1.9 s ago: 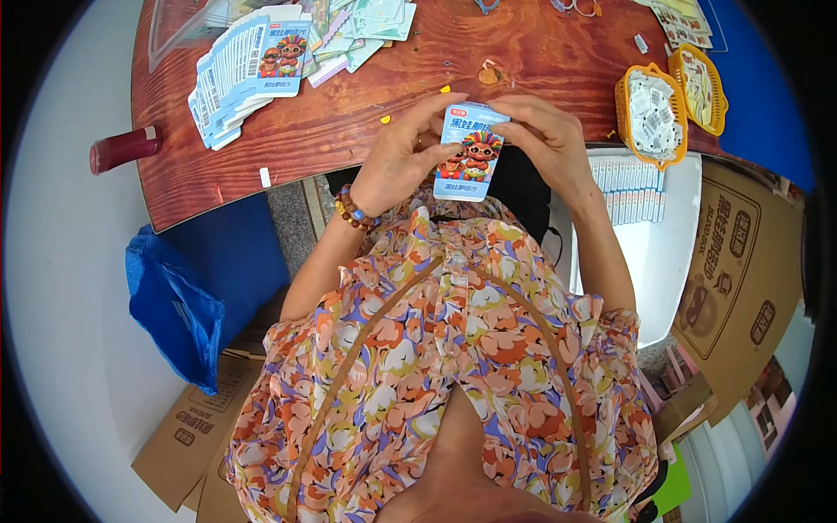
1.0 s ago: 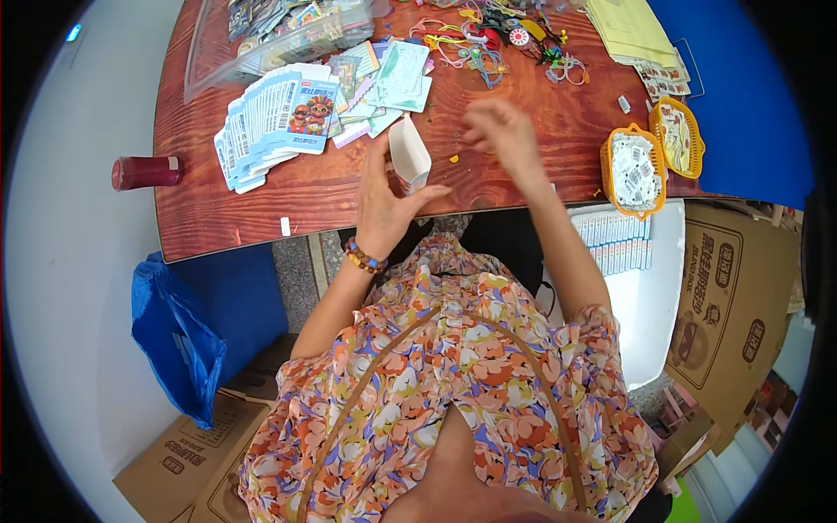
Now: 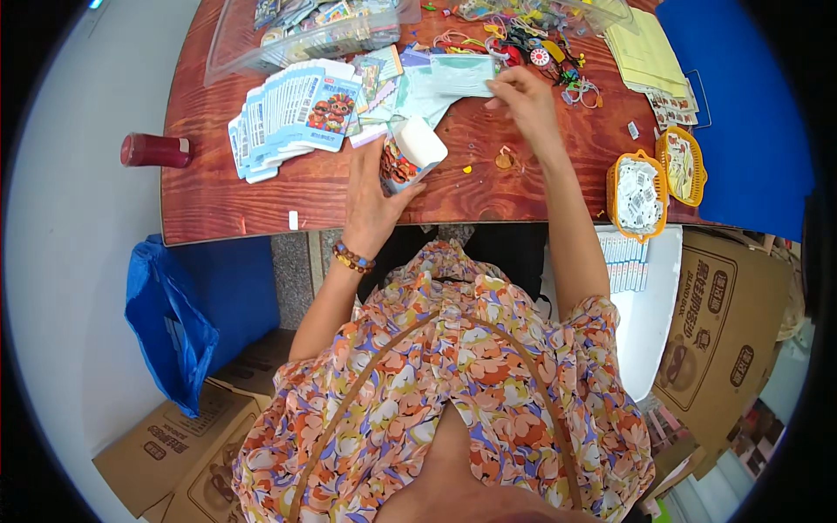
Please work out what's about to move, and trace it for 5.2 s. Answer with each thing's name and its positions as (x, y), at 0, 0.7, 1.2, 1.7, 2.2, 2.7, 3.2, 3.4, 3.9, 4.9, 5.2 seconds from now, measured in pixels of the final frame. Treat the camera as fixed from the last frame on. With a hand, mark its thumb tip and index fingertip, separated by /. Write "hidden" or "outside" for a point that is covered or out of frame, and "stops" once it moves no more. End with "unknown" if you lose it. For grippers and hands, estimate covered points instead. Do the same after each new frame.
blue cartoon-printed carton: (411, 156) (444, 154) (442, 147) (439, 140) (446, 138) (435, 147) (466, 148) (463, 145) (457, 153) (471, 135) (496, 140)
pale green card: (462, 75) (467, 145) (469, 127) (457, 122) hidden hidden hidden hidden hidden hidden hidden
small gray cord trinket: hidden (504, 80) (504, 80) (504, 80) (504, 80) (511, 86) (485, 128) hidden hidden hidden hidden
round red and white toy: (539, 56) (539, 56) (539, 56) (539, 56) (539, 56) (539, 56) (539, 56) (539, 56) (540, 62) (632, 297) (562, 455)
left hand: (421, 186)/(386, 134) (438, 184)/(423, 125) (447, 174)/(421, 118) (448, 164)/(416, 113) (448, 168)/(421, 114) (443, 179)/(410, 128) (465, 181)/(446, 123) (462, 177)/(437, 120) (459, 185)/(433, 132) (480, 168)/(464, 118) (496, 172)/(491, 122)
right hand: (489, 84)/(491, 88) (492, 148)/(497, 151) (473, 157)/(466, 135) (472, 159)/(476, 120) (472, 149)/(468, 125) (522, 107)/(530, 106) (500, 144)/(499, 138) (500, 140)/(493, 128) (538, 68)/(549, 53) (618, 290)/(623, 280) (562, 448)/(562, 455)

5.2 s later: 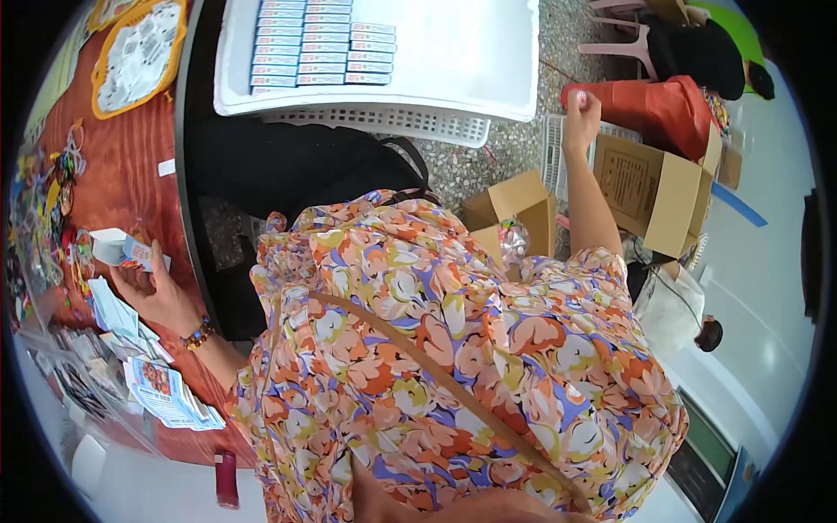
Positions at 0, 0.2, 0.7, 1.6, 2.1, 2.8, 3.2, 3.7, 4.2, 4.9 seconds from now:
blue cartoon-printed carton: (127, 250) (125, 247) (130, 261) (182, 278) (177, 280) (175, 277) (175, 280) (146, 269) (147, 260) (149, 206)
round red and white toy: (581, 98) (580, 151) hidden hidden hidden hidden hidden hidden hidden hidden
looped light gray cord: hidden hidden hidden hidden (111, 172) (88, 169) (76, 188) stops
left hand: (152, 242)/(116, 254) (150, 240)/(115, 251) (165, 256)/(117, 275) (208, 269)/(163, 300) (204, 268)/(159, 300) (203, 267)/(159, 300) (202, 267)/(159, 302) (175, 264)/(131, 296) (175, 255)/(132, 284) (183, 211)/(124, 229)
right hand: (570, 93)/(582, 93) (570, 144)/(582, 147) (550, 80)/(555, 75) (95, 173)/(93, 166) (98, 144)/(99, 133) (88, 145)/(92, 137) (115, 199)/(110, 186) (104, 253)/(102, 252) (89, 177)/(84, 176) (133, 39)/(142, 30)

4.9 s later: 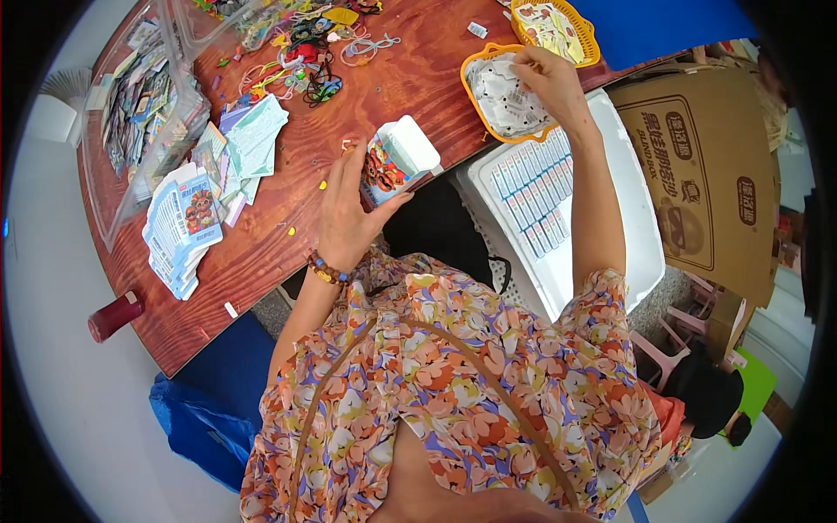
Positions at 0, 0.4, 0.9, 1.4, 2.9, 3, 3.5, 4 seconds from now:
blue cartoon-printed carton: (396, 161) (416, 140) (410, 133) (405, 149) (358, 128) (359, 143) (357, 179) (358, 198)
small white sachet: hidden (493, 82) (429, 101) hidden hidden hidden hidden hidden
left hand: (404, 197)/(364, 139) (418, 174)/(381, 120) (421, 168)/(382, 112) (412, 181)/(372, 129) (372, 155)/(320, 118) (359, 159)/(322, 125) (341, 180)/(334, 153) (343, 190)/(335, 160)
right hand: (513, 69)/(520, 73) (506, 78)/(504, 76) (437, 112)/(429, 103) (530, 12)/(540, 10) (381, 141)/(379, 115) (388, 143)/(378, 120) (377, 149)/(360, 132) (377, 157)/(362, 151)

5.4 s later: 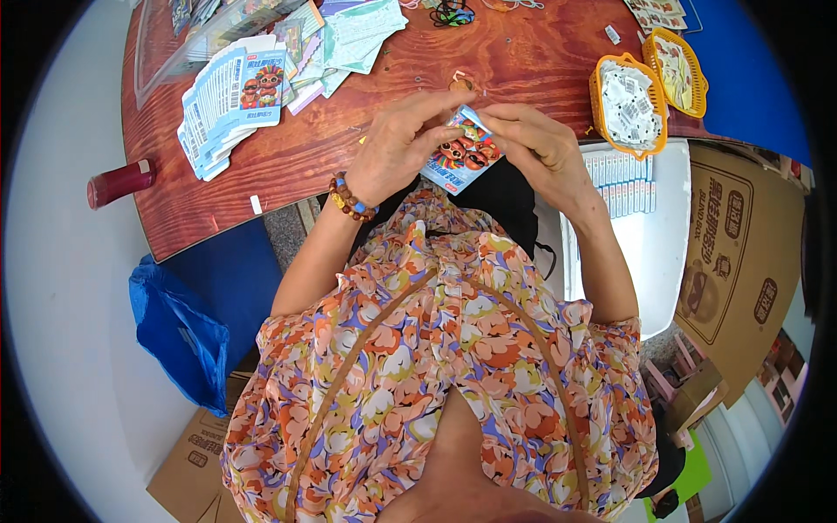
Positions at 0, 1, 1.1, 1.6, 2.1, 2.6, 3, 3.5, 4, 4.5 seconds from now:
blue cartoon-printed carton: (462, 152) (488, 152) (498, 157) (616, 220) hidden hidden hidden hidden hidden hidden
blue cartoon-printed carton: (259, 86) (259, 86) (259, 86) (259, 86) (259, 86) (261, 83) (258, 96) (389, 121) (395, 88) (418, 114)
left hand: (456, 133)/(466, 97) (487, 139)/(485, 102) (488, 150)/(492, 119) (494, 173)/(506, 149) (435, 155)/(444, 129) (272, 100)/(227, 90) (256, 101)/(220, 110) (377, 133)/(345, 98) (417, 125)/(370, 78) (417, 119)/(401, 88)
right hand: (498, 143)/(484, 122) (511, 148)/(510, 111) (516, 154)/(518, 119) (619, 222)/(616, 220) (598, 228)/(604, 222) (618, 232)/(623, 222) (660, 198)/(673, 181) (408, 87)/(393, 58) (466, 77)/(464, 56) (451, 96)/(443, 74)

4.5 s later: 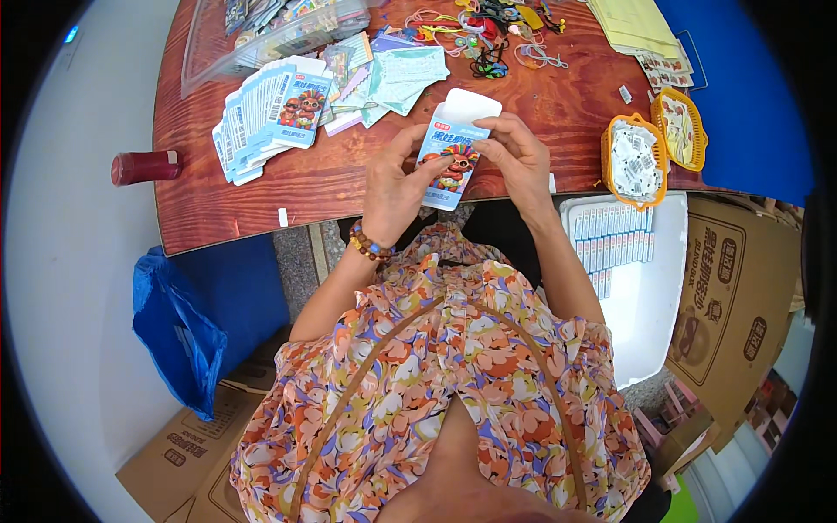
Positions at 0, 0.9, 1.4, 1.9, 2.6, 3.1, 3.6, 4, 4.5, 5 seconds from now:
blue cartoon-printed carton: (451, 157) (467, 188) (470, 198) (469, 201) (465, 209) (463, 227) (462, 233) (467, 229) (469, 221) (470, 210)
left hand: (450, 161)/(438, 131) (457, 194)/(451, 145) (464, 201)/(460, 149) (462, 205)/(446, 152) (463, 212)/(466, 162) (463, 222)/(462, 188) (457, 227)/(455, 196) (461, 222)/(455, 183) (468, 212)/(451, 148) (465, 195)/(468, 158)
right hand: (480, 144)/(475, 123) (500, 146)/(489, 142) (502, 153)/(493, 155) (496, 169)/(485, 158) (494, 192)/(475, 174) (484, 204)/(471, 189) (487, 212)/(478, 197) (486, 211)/(475, 192) (486, 207)/(471, 187) (498, 193)/(492, 171)

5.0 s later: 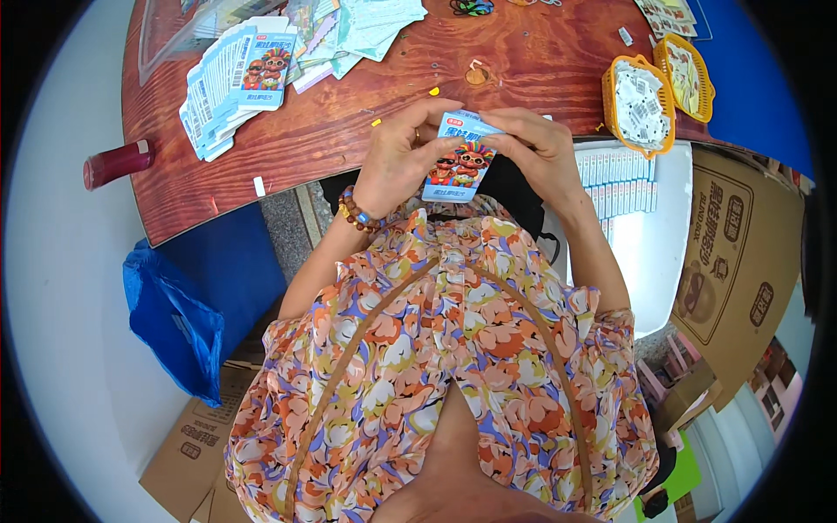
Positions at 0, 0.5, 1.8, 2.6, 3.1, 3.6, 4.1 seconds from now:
blue cartoon-printed carton: (462, 158) (459, 100) (388, 90) (374, 94) (404, 90) (411, 79) (401, 80)
pale green card: (388, 12) (388, 12) (384, 10) outside (446, 71) hidden hidden
left hand: (456, 142)/(457, 101) (477, 131)/(420, 50) (412, 118)/(359, 68) (399, 118)/(345, 72) (421, 115)/(378, 52) (419, 109)/(373, 58) (413, 110)/(368, 62)
right hand: (492, 138)/(485, 115) (465, 100)/(443, 90) (427, 10)/outside outside (467, 45)/(475, 46) (465, 49)/(459, 34) (483, 41)/(485, 27)

